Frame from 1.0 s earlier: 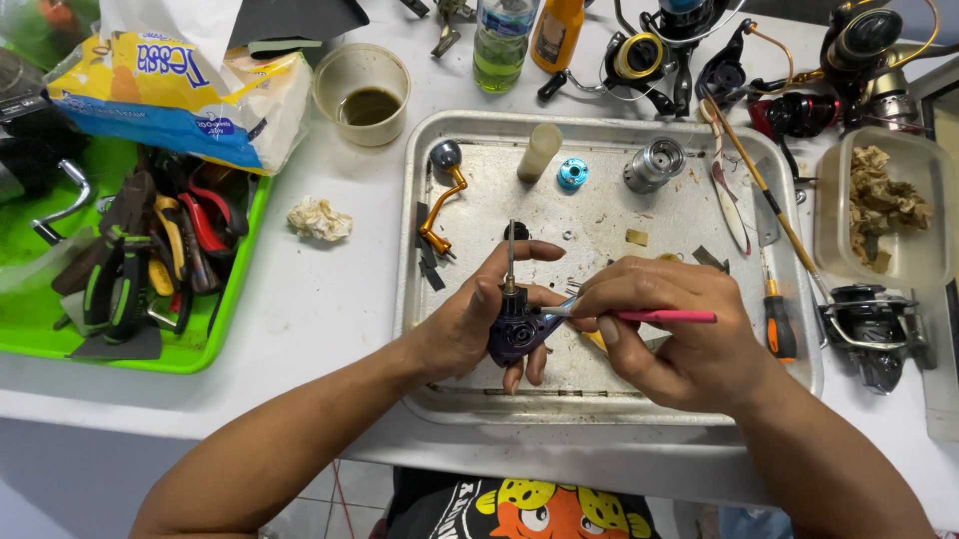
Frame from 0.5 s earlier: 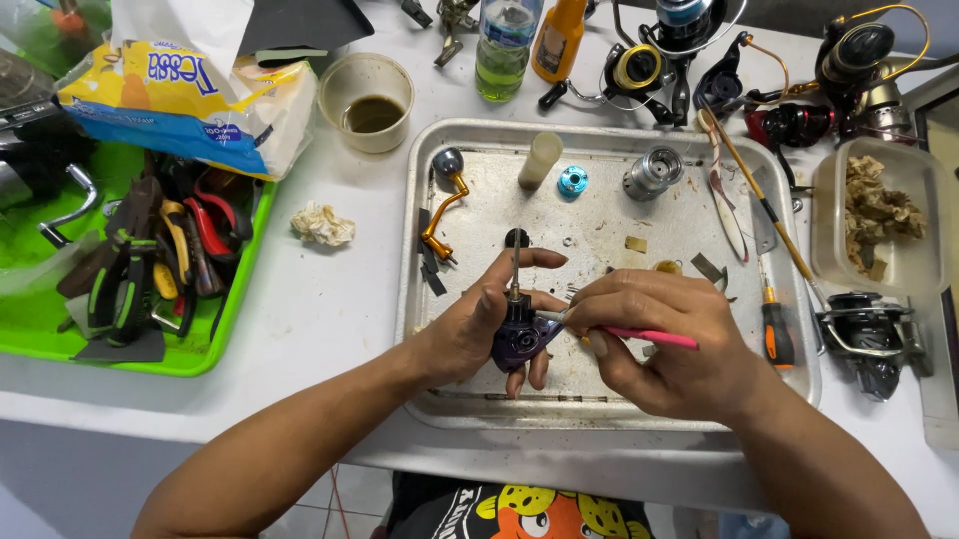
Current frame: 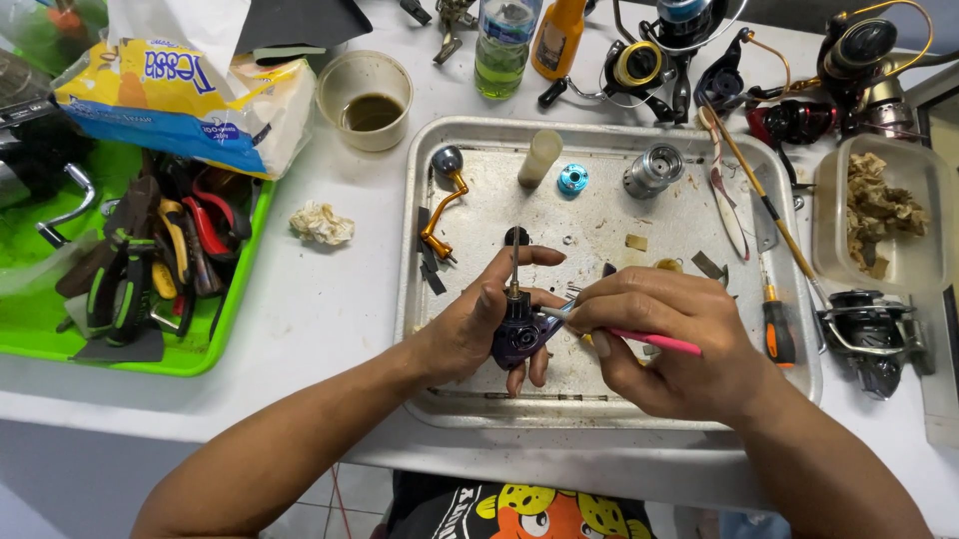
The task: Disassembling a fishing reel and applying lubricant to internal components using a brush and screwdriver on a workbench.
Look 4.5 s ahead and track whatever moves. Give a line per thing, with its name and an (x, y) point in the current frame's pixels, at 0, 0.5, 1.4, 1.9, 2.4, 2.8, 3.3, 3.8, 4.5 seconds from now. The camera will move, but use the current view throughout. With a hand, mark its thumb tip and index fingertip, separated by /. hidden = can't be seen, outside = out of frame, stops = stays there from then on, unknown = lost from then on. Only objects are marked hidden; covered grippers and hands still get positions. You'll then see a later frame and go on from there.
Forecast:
right hand: (591, 326)/(573, 323) (597, 322)/(576, 320) (583, 329)/(574, 327) (579, 335)/(572, 330) (571, 336)/(571, 319) (572, 337)/(569, 321) (582, 334)/(574, 325) (580, 330)/(572, 320) (601, 331)/(584, 316)

